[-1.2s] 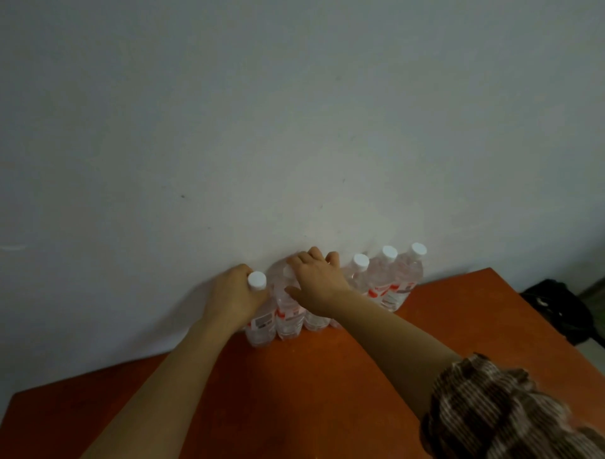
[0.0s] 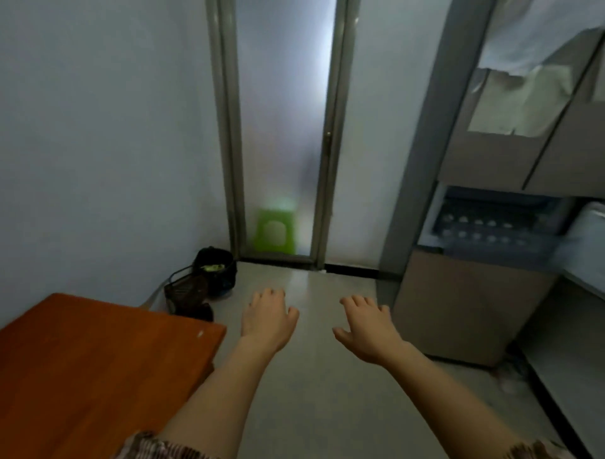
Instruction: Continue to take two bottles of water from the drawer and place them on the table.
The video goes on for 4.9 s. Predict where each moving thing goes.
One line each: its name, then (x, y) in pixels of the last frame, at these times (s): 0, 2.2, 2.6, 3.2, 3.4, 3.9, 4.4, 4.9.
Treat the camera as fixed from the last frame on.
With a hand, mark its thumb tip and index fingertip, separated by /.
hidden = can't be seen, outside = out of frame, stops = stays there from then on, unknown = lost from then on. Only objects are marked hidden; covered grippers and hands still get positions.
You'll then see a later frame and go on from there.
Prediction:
clear water bottle with white cap and red label: hidden hidden (457, 213) (469, 204) (474, 197) (494, 184) (467, 222) (325, 300)
clear water bottle with white cap and red label: hidden (465, 224) (470, 220) (483, 209) (488, 203) (509, 185) (457, 223) (315, 299)
left hand: (291, 304)/(281, 296) (460, 216)/(459, 211) (460, 218)/(461, 214) (473, 211)/(472, 207) (481, 200)/(478, 196) (497, 175)/(494, 173) (448, 211)/(436, 214) (293, 284)/(285, 294)
right hand: (331, 322)/(339, 297) (471, 220)/(467, 221) (474, 219)/(468, 219) (486, 212)/(483, 208) (492, 201)/(491, 197) (515, 176)/(512, 170) (459, 208)/(451, 202) (309, 281)/(306, 271)

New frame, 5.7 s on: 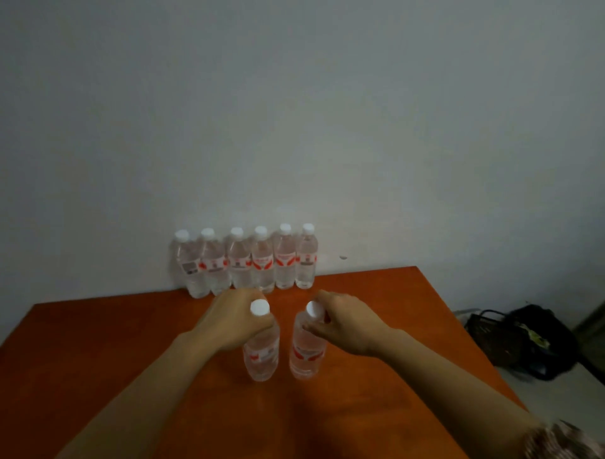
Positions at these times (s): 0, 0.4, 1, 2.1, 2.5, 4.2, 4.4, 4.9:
clear water bottle with white cap and red label: (261, 344) (210, 301) (186, 289) (186, 287) stops
clear water bottle with white cap and red label: (307, 344) (235, 297) (206, 278) (207, 268) stops
left hand: (271, 317)/(263, 319) (208, 273)/(200, 274) (180, 260)/(175, 261) (182, 254)/(184, 248) (278, 267)/(282, 255) unknown
right hand: (302, 318)/(316, 312) (230, 277)/(239, 270) (201, 261)/(207, 251) (208, 259)/(219, 237) (289, 291)/(307, 266) unknown

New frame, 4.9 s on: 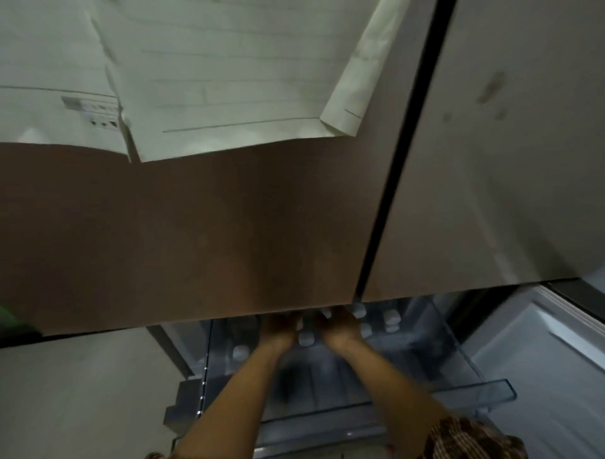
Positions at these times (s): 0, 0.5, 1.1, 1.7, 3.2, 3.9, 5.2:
clear water bottle with white cap and red label: (280, 315) (271, 322) outside hidden hidden hidden hidden
clear water bottle with white cap and red label: (320, 309) (323, 315) outside hidden hidden hidden hidden

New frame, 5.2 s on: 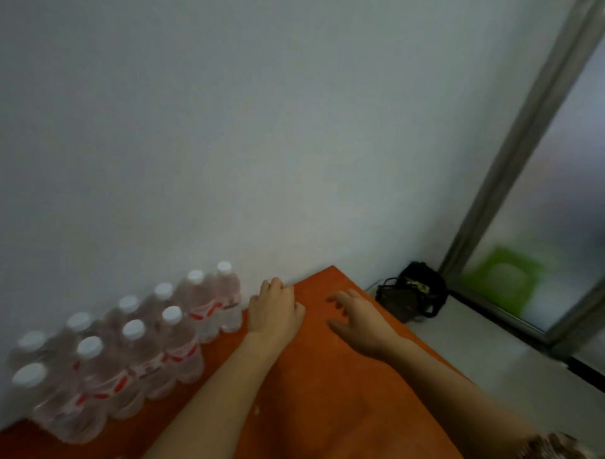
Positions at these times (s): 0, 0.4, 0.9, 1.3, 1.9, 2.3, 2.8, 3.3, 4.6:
left hand: (296, 299)/(290, 290) (580, 378)/(556, 358) outside outside outside outside outside outside outside
right hand: (325, 316)/(324, 293) outside outside outside unknown

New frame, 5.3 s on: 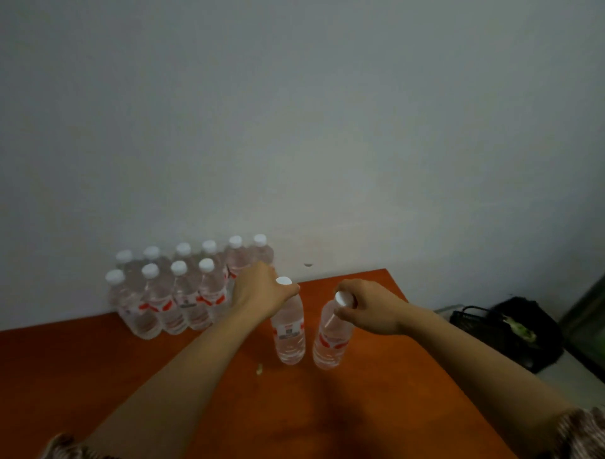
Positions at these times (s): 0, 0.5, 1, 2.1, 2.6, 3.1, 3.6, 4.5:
clear water bottle with white cap and red label: (288, 325) (230, 284) (234, 281) (235, 288) stops
clear water bottle with white cap and red label: (334, 333) (260, 289) (258, 281) (260, 285) stops
left hand: (297, 284)/(275, 295) (234, 261)/(224, 268) (235, 261)/(228, 265) (375, 286)/(371, 270) outside unknown
right hand: (332, 304)/(335, 299) (261, 272)/(260, 262) (255, 261)/(254, 253) (389, 312)/(401, 286) unknown

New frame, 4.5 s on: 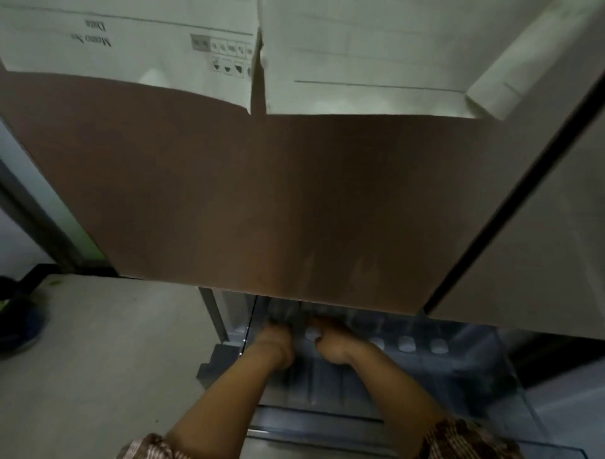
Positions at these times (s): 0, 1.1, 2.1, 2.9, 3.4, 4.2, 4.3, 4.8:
clear water bottle with white cap and red label: (280, 317) (277, 334) hidden hidden hidden hidden hidden hidden
clear water bottle with white cap and red label: (314, 319) (320, 352) hidden hidden hidden hidden hidden hidden
right hand: (309, 334)/(305, 317) (322, 365)/(321, 336) unknown

